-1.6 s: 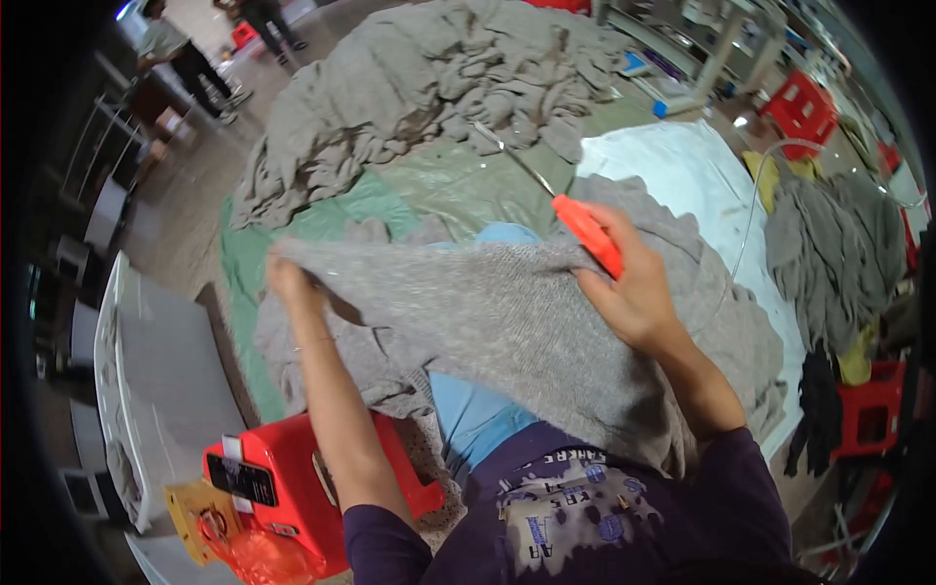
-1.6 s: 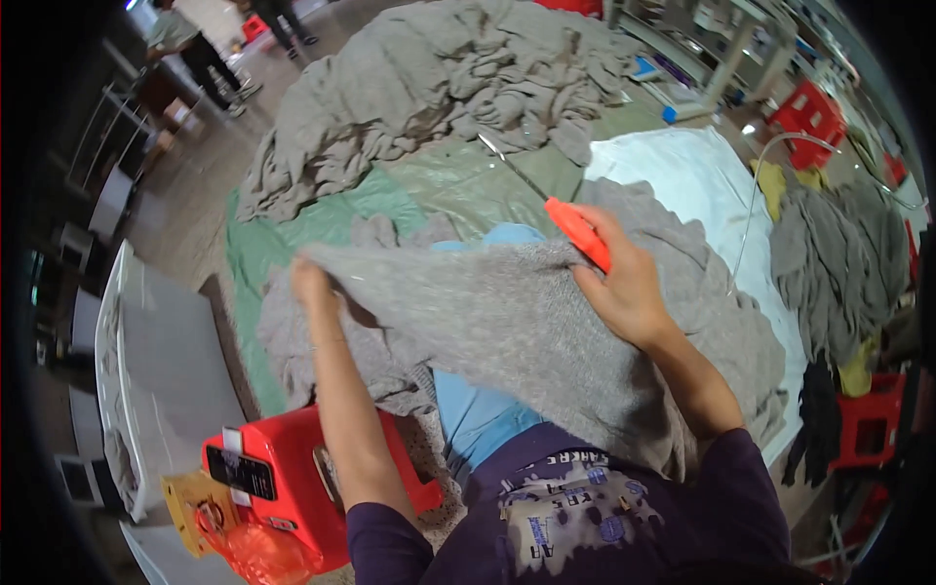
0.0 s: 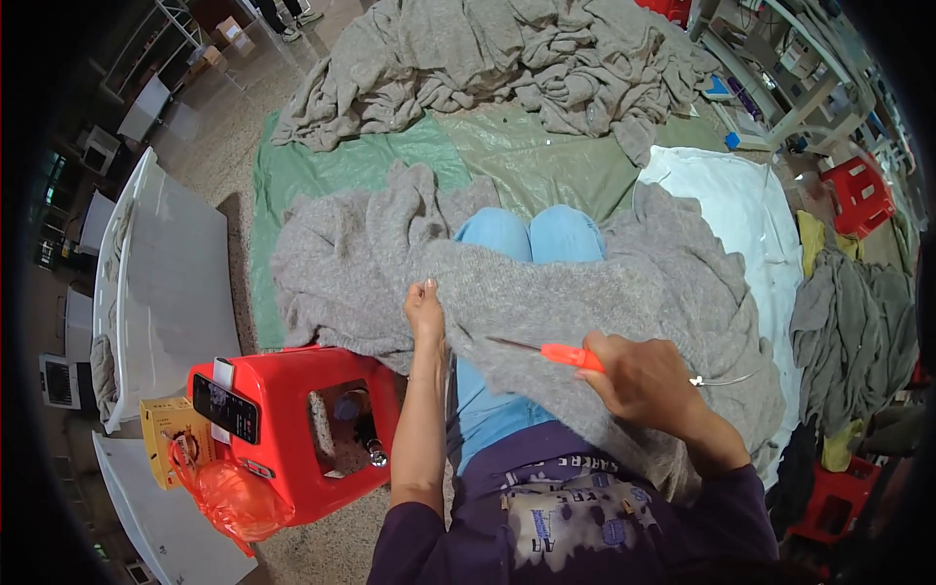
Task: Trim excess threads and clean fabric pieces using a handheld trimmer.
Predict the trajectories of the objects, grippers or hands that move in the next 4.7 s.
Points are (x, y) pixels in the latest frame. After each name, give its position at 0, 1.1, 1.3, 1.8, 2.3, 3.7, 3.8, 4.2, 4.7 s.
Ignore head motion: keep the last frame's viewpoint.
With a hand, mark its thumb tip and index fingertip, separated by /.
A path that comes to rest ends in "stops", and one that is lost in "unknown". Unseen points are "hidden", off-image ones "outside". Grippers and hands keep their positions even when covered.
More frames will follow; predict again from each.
orange-handled air gun tool with metal nozzle and hose: (567, 355) (569, 344) (567, 354) (580, 352) (608, 335) (672, 345) (686, 344) (637, 357) (610, 339)
grey knit sweater: (556, 314) (554, 323) (555, 319) (557, 321) (549, 330) (606, 346) (594, 346) (538, 304) (541, 308)
left hand: (430, 279)/(436, 289) (422, 288)/(432, 294) (419, 290)/(429, 293) (439, 291)/(446, 288) (424, 298)/(419, 293) (545, 345)/(566, 334) (464, 248)/(478, 238) (380, 244)/(372, 238) (469, 343)/(467, 333)
right hand: (587, 377)/(602, 360) (587, 365)/(605, 353) (586, 371)/(604, 359) (591, 373)/(607, 359) (613, 357)/(623, 341) (667, 365)/(678, 337) (675, 365)/(686, 334) (635, 389)/(646, 336) (614, 371)/(620, 321)

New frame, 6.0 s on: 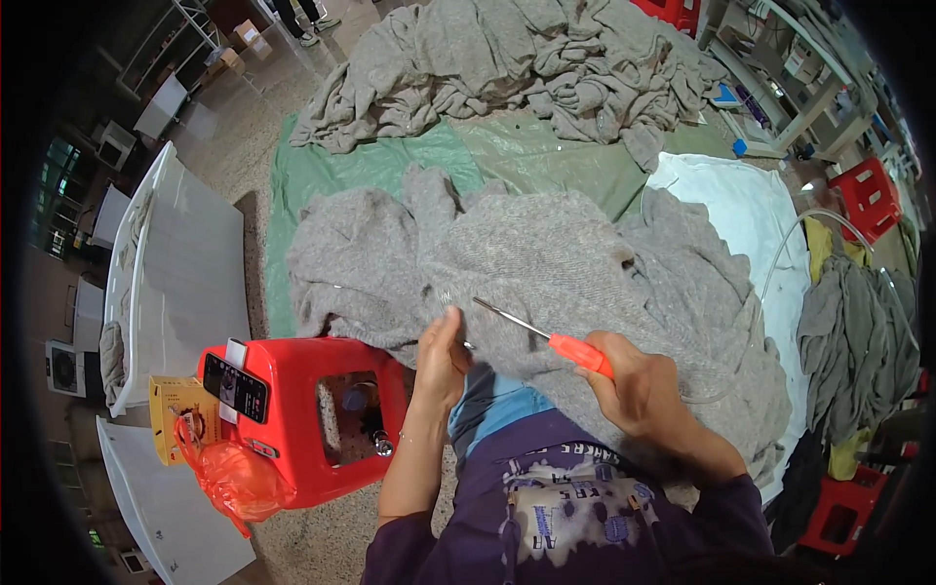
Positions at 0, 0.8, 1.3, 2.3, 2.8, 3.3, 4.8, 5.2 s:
orange-handled air gun tool with metal nozzle and hose: (575, 351) (588, 364) (592, 407) (651, 334) (664, 292) (679, 274) (687, 406) (581, 402)
grey knit sweater: (541, 285) (547, 294) (548, 305) (551, 315) (548, 313) (323, 61) (394, 252) (394, 252)
grey knit sweater: (709, 300) (709, 300) (709, 300) (709, 300) (709, 300) (709, 300) (704, 308) (591, 269)
left hand: (456, 308)/(459, 324) (486, 349)/(499, 343) (500, 359)/(499, 367) (455, 313)/(438, 288) (379, 131)/(385, 135) unknown
right hand: (583, 375)/(590, 352) (601, 385)/(605, 361) (625, 420)/(615, 394) (654, 355)/(661, 336) (658, 312)/(667, 295) (665, 289)/(676, 268) (676, 430)/(680, 387) (596, 424)/(584, 389)

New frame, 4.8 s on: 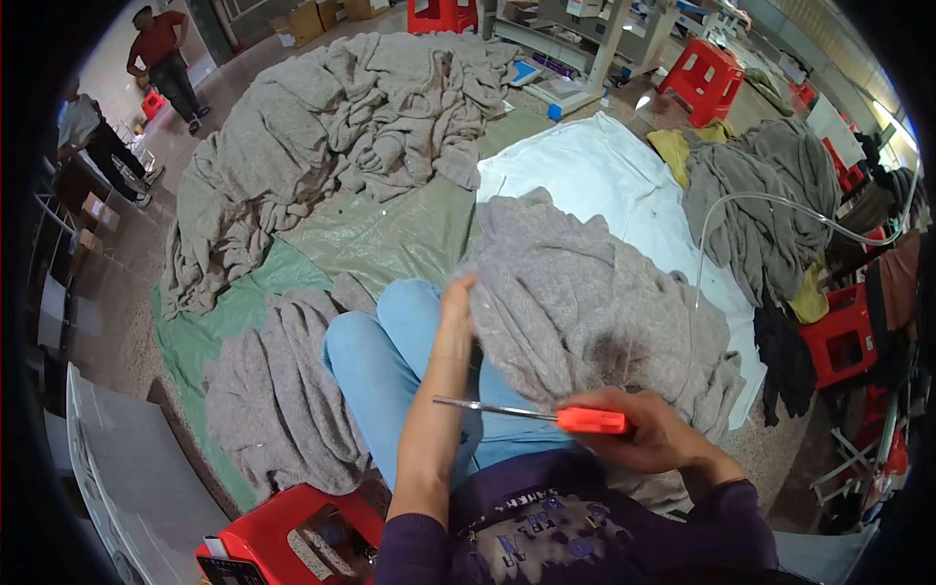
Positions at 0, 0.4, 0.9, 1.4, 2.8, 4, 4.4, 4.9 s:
orange-handled air gun tool with metal nozzle and hose: (585, 420) (494, 457) (476, 426) (461, 415) (466, 415) (493, 411) (512, 429) (525, 392)
grey knit sweater: (563, 314) (429, 348) (413, 371) (418, 373) (413, 379) (417, 390) (423, 386) (415, 398)
left hand: (470, 263)/(486, 268) (315, 294)/(327, 292) (375, 376)/(364, 378) (371, 375)/(367, 389) (370, 424)/(371, 424) (420, 436)/(415, 431) (448, 450)/(437, 439) (392, 442)/(377, 432)
right hand: (588, 445)/(567, 409) (519, 467)/(490, 444) (491, 438)/(474, 413) (482, 426)/(488, 411) (484, 427)/(489, 412) (509, 424)/(521, 404) (533, 439)/(542, 418) (534, 408)/(528, 385)

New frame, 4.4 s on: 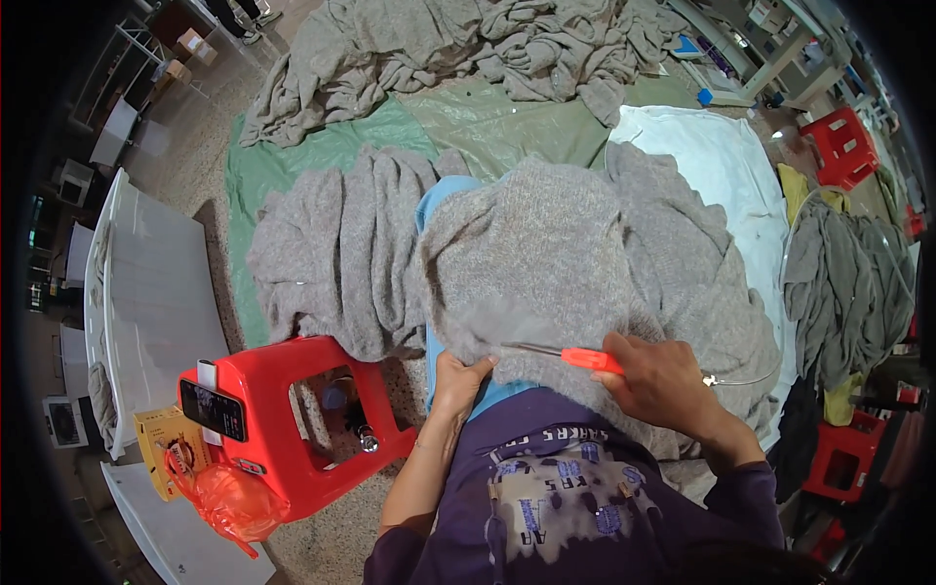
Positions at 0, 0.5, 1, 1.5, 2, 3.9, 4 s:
orange-handled air gun tool with metal nozzle and hose: (585, 358) (618, 326) (648, 300) (606, 306) (579, 342) (540, 315) (542, 316)
grey knit sweater: (534, 271) (531, 277) (536, 264) (494, 256) (514, 249) (525, 243) (526, 243)
left hand: (497, 357)/(490, 341) (448, 325)/(436, 309) (556, 338)/(563, 327) (343, 248)/(334, 243) (525, 316)/(515, 338) (428, 258)/(428, 271) (433, 261)/(431, 275)
right hand: (601, 377)/(619, 359) (619, 346)/(624, 319) (643, 322)/(647, 289) (605, 344)/(613, 288) (589, 372)/(584, 321) (546, 336)/(554, 315) (549, 338)/(556, 317)

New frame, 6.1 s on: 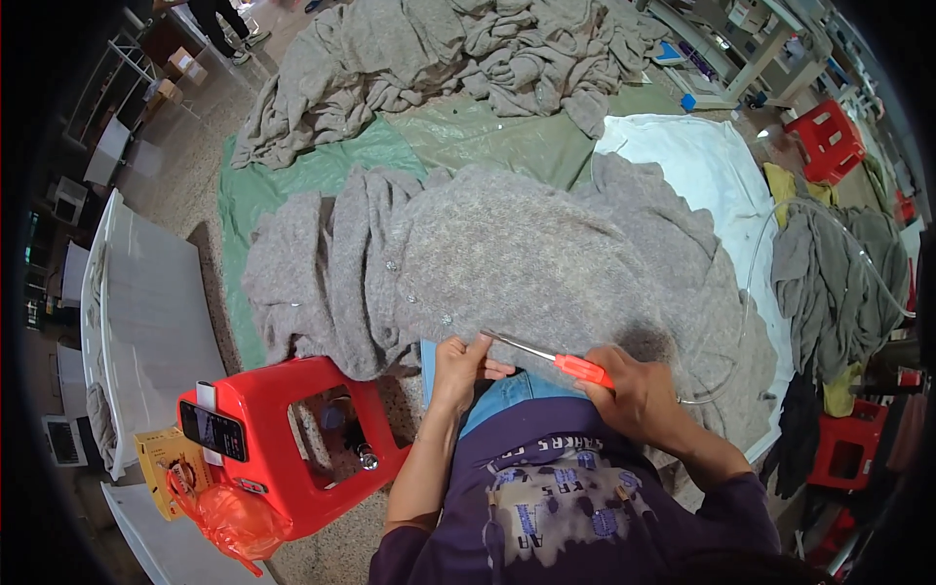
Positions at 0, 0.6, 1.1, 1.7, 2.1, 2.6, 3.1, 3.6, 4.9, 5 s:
orange-handled air gun tool with metal nozzle and hose: (579, 369) (602, 344) (627, 312) (647, 275) (668, 269) (677, 298) (698, 319) (591, 344) (479, 416) (511, 400)
grey knit sweater: (519, 271) (504, 275) (512, 283) (376, 118) (326, 221) (331, 269) stops
grey knit sweater: (709, 307) (709, 307) (709, 307) (709, 307) (709, 307) (709, 307) (709, 307) (777, 350) (502, 270) (496, 273)
left hand: (490, 332)/(496, 350) (549, 393)/(546, 402) (439, 352)/(431, 308) unknown
right hand: (586, 383)/(594, 366) (602, 363)/(613, 345) (625, 330)/(632, 313) (630, 292)/(639, 279) (657, 279)/(667, 260) (662, 343)/(689, 286) (687, 352)/(711, 320) (596, 380)/(621, 324) (520, 422)/(493, 391) (537, 416)/(514, 380)

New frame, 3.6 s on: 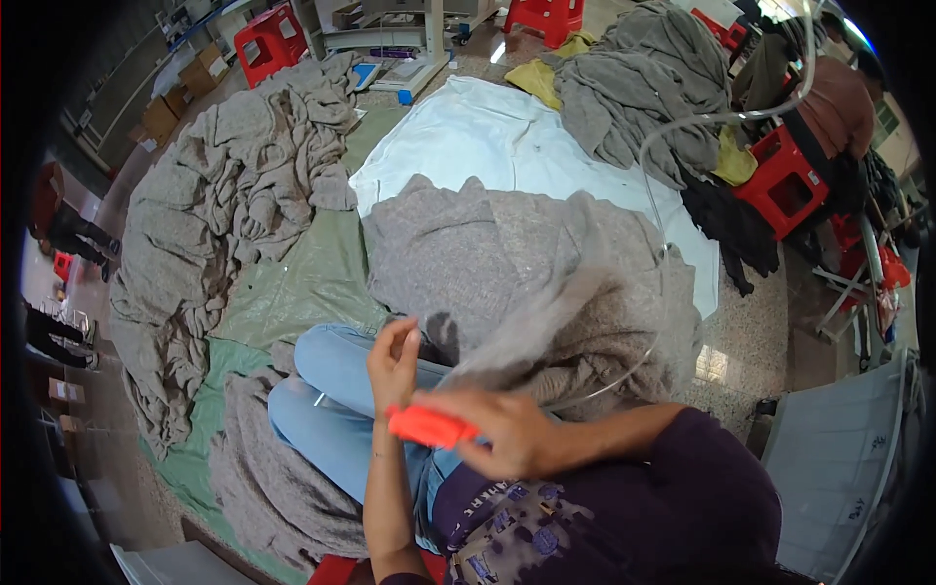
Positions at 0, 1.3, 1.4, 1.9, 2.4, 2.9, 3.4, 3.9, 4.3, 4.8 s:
orange-handled air gun tool with metal nozzle and hose: (426, 426) (429, 520) (431, 496) (390, 450) (403, 463) (396, 466) (392, 461) (396, 465) (410, 456) (422, 440)
grey knit sweater: (548, 314) (332, 427) (346, 416) (344, 409) (329, 419) stops
left hand: (419, 331)/(421, 320) (292, 456)/(293, 450) (319, 472)/(323, 467) (343, 461)/(340, 463) (362, 478)/(341, 472) (363, 485)/(345, 482) (358, 492)/(345, 491) (356, 485)/(349, 485) (374, 475)/(363, 475) (358, 485)/(352, 483)
right hand: (463, 439)/(428, 394) (458, 499)/(419, 498) (459, 491)/(417, 483) (415, 451)/(407, 439) (425, 464)/(417, 449) (418, 468)/(417, 449) (411, 468)/(407, 450) (414, 466)/(412, 449) (429, 459)/(428, 443) (441, 449)/(441, 429)

